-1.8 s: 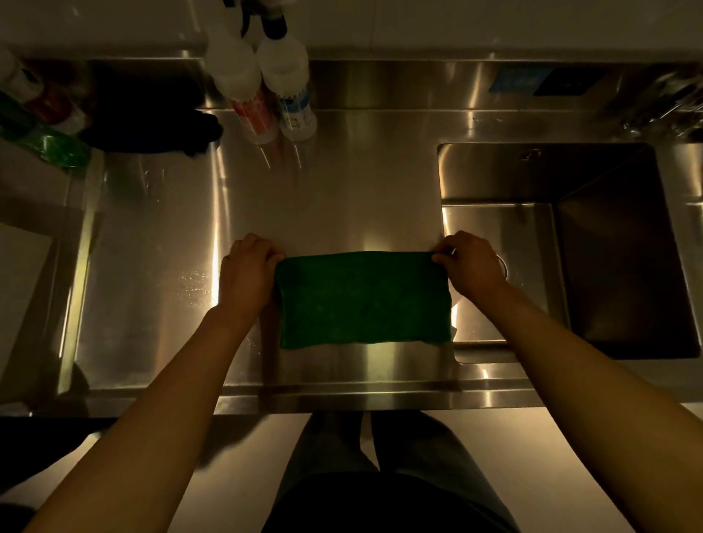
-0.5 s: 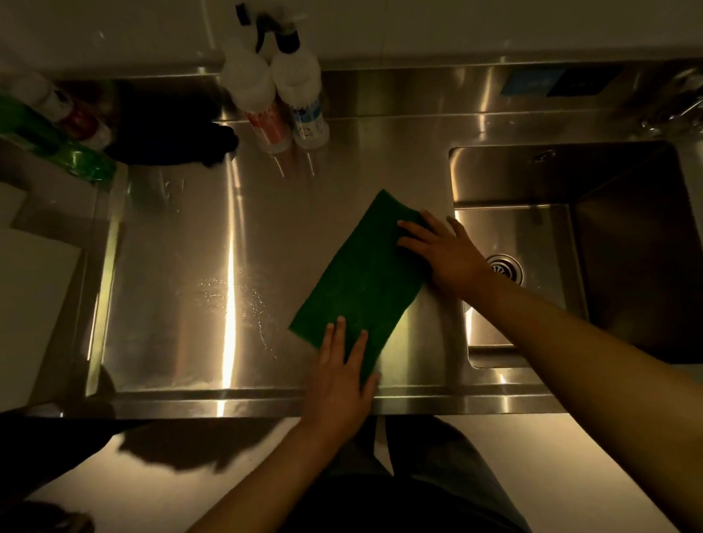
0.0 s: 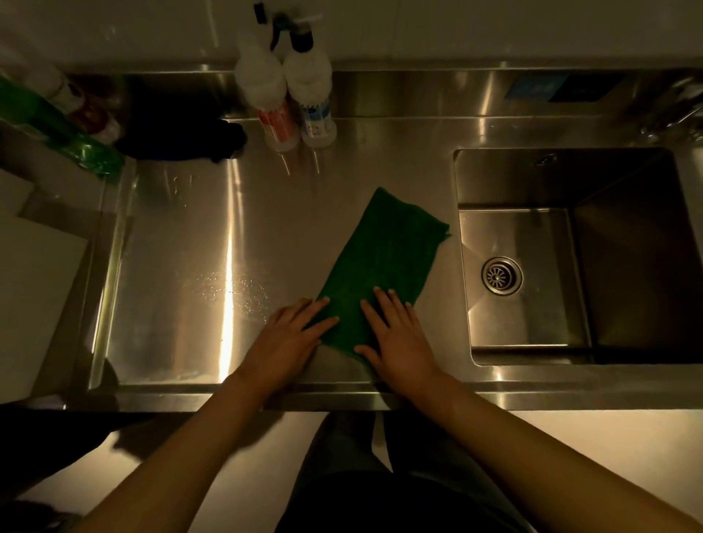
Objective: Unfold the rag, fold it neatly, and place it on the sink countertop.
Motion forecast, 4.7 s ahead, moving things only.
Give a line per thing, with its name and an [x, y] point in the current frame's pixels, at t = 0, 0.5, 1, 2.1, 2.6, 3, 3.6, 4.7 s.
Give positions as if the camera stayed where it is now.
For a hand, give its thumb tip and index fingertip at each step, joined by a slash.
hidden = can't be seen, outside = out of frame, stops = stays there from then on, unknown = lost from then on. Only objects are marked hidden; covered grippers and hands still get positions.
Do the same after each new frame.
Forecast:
green rag: [379, 269] [396, 288] [398, 289] [398, 286] [398, 290] [398, 287] [402, 288] [395, 275]
left hand: [316, 340]/[331, 317] [364, 393]/[384, 357] [376, 386]/[375, 362] [370, 368]/[374, 354] [392, 387]/[375, 358] [354, 386]/[369, 362] [365, 338]/[369, 327] [364, 253]/[359, 242]
right hand: [358, 345]/[365, 299] [419, 356]/[403, 309] [439, 368]/[431, 349] [426, 376]/[420, 344] [440, 365]/[436, 350] [445, 371]/[441, 357] [447, 334]/[443, 327] [420, 261]/[419, 246]

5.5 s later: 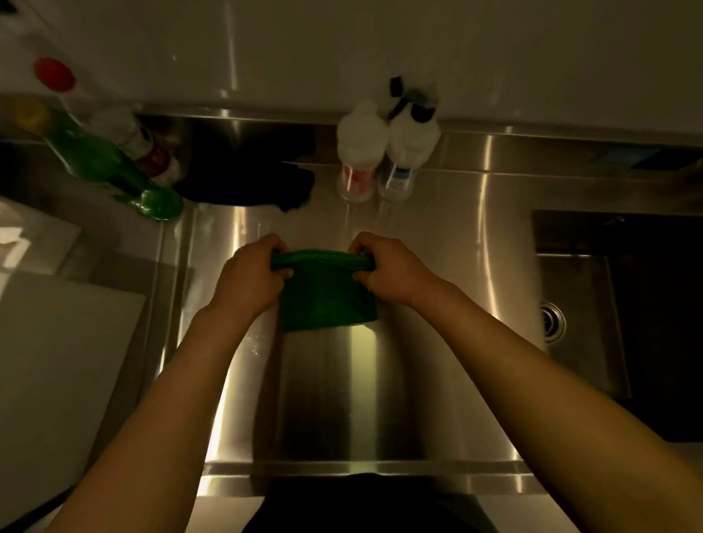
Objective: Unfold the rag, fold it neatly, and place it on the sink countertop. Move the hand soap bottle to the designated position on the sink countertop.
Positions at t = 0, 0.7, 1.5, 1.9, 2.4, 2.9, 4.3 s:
green rag: [325, 290] [257, 182] [264, 185] [268, 190] [268, 190] [268, 190] hidden
left hand: [287, 272]/[287, 258] [204, 163]/[198, 138] [243, 181]/[229, 149] [248, 199]/[242, 166] [500, 298]/[504, 239] outside outside
right hand: [360, 277]/[353, 261] [288, 159]/[283, 142] [285, 184]/[291, 149] [317, 208]/[320, 170] [680, 375]/outside unknown

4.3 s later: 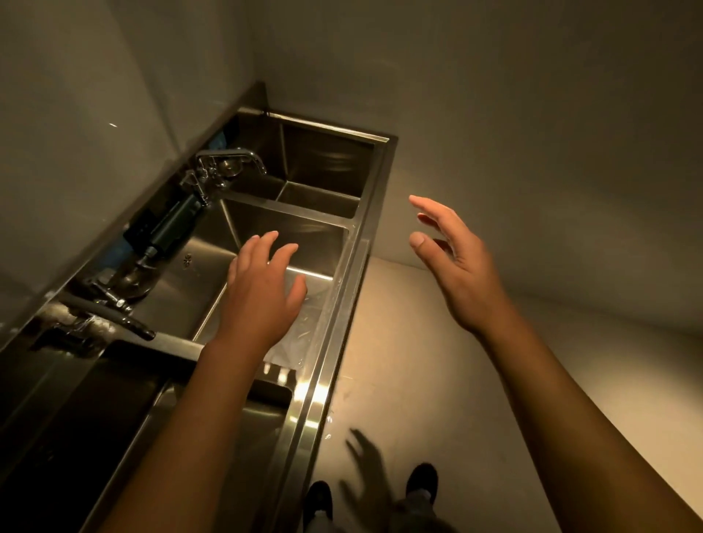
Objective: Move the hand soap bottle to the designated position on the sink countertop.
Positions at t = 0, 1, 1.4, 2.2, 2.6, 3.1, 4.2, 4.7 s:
dark green hand soap pump bottle: [174, 225] [174, 225] [174, 225] [174, 225] [174, 225] [164, 230] [156, 193] [170, 174]
left hand: [299, 278]/[291, 247] [298, 235]/[275, 220] [224, 226]/[202, 211] [175, 252]/[144, 245] [172, 255]/[142, 252] [173, 263]/[147, 262] [168, 247]/[137, 243] [162, 233]/[127, 225]
right hand: [418, 232]/[414, 198] [379, 157]/[362, 138] [275, 145]/[259, 124] [187, 193]/[169, 181] [185, 220]/[159, 207] [185, 226]/[158, 219] [173, 203]/[156, 185] [186, 190]/[166, 156]

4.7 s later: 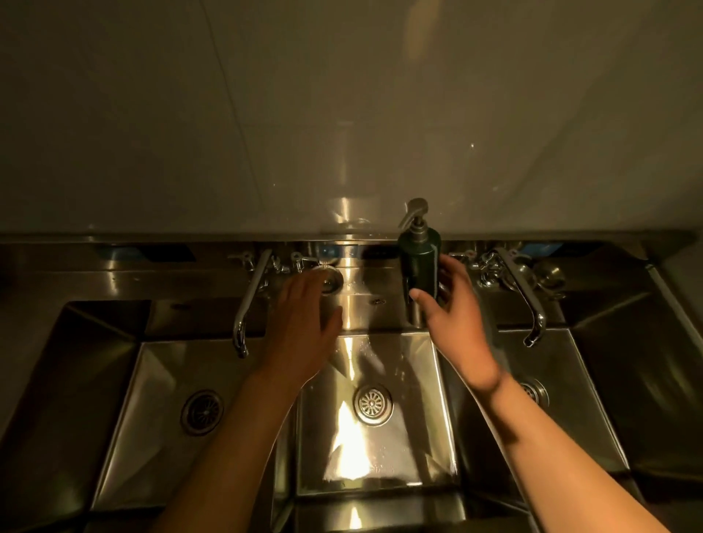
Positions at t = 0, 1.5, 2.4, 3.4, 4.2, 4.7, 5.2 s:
dark green hand soap pump bottle: [420, 269] [291, 338] outside outside outside outside outside
left hand: [339, 309]/[330, 273] [149, 470]/[108, 431] outside outside outside outside outside
right hand: [413, 293]/[434, 256] [288, 377]/[298, 311] outside outside outside outside outside

